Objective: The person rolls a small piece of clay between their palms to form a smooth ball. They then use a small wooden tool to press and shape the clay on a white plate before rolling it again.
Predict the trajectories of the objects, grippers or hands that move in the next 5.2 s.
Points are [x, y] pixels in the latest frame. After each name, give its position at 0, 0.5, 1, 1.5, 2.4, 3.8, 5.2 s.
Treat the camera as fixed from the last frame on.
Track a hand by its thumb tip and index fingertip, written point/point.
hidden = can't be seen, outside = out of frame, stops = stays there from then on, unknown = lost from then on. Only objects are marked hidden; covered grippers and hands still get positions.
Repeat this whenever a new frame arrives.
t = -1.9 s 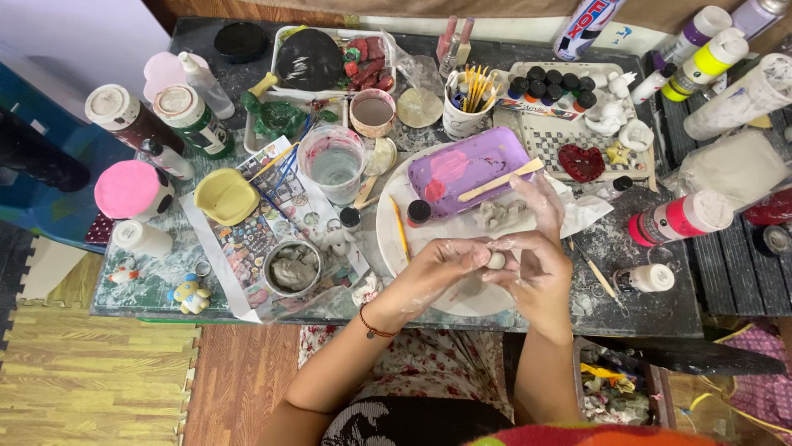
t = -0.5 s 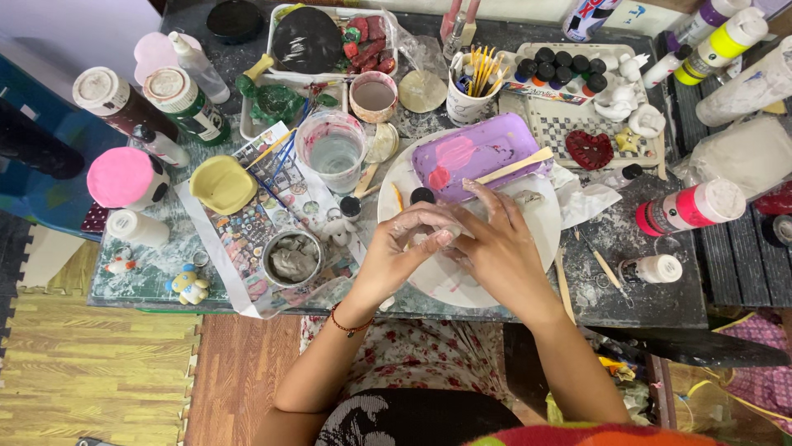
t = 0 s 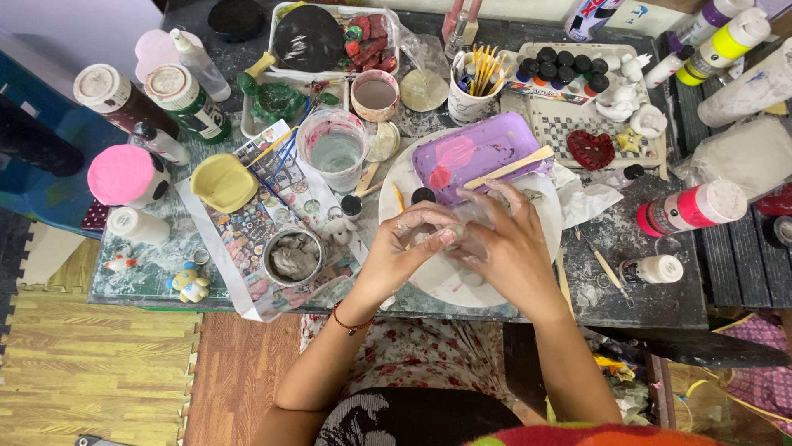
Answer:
left hand: [450, 239]/[456, 230] [454, 242]/[458, 226] [472, 273]/[481, 258] [478, 291]/[485, 273] [481, 313]/[489, 286] [484, 307]/[490, 281] [479, 291]/[490, 273]
right hand: [452, 258]/[461, 232] [471, 250]/[465, 217] [480, 277]/[486, 252] [481, 293]/[487, 264] [479, 300]/[483, 281] [481, 305]/[481, 282] [486, 299]/[493, 275]

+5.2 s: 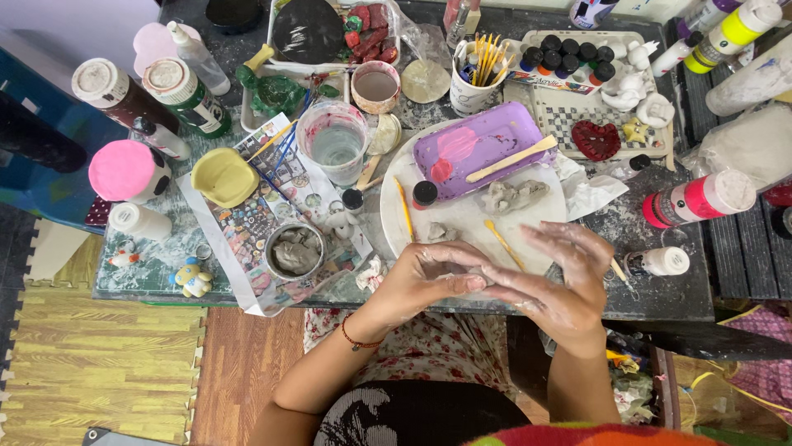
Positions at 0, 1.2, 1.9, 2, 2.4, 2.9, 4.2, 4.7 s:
larger gray clay ball: hidden [477, 267] [496, 269] [492, 271] [494, 265] [488, 269] [485, 264] [484, 261]
left hand: [480, 287]/[491, 268] [467, 279]/[478, 255] [463, 279]/[468, 249] [463, 281]/[468, 249] [466, 282]/[478, 250] [465, 282]/[474, 250] [463, 282]/[468, 248] [467, 285]/[470, 241]
right hand: [488, 295]/[494, 271] [488, 303]/[506, 243] [489, 284]/[502, 255] [492, 288]/[501, 259] [493, 282]/[500, 255] [489, 284]/[496, 259] [482, 277]/[494, 256] [485, 275]/[494, 252]

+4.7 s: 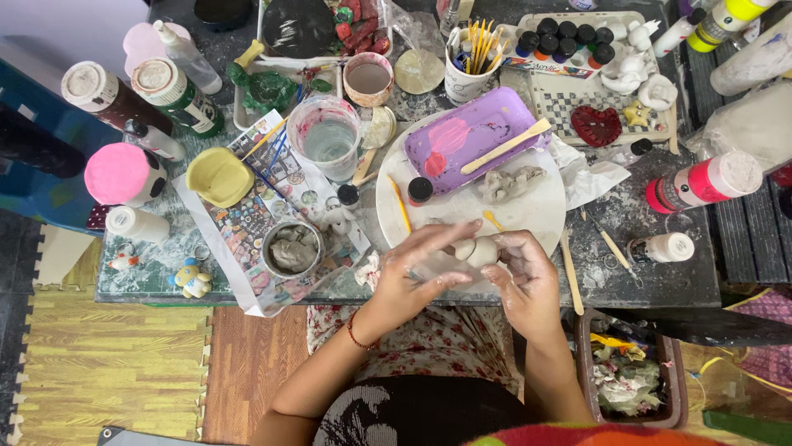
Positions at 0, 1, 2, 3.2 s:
small gray clay ball: [464, 248] [451, 226] [444, 256] [431, 263]
larger gray clay ball: [483, 253] [479, 253] [466, 255] [466, 255]
small yellowish wooden sculpting tool: [495, 222] [495, 222] [514, 230] [458, 274]
left hand: [465, 277]/[467, 232] [442, 239]/[434, 195] [441, 275]/[451, 247] [428, 279]/[416, 238]
right hand: [483, 267]/[493, 244] [477, 273]/[485, 240] [517, 249]/[529, 238] [459, 293]/[477, 289]

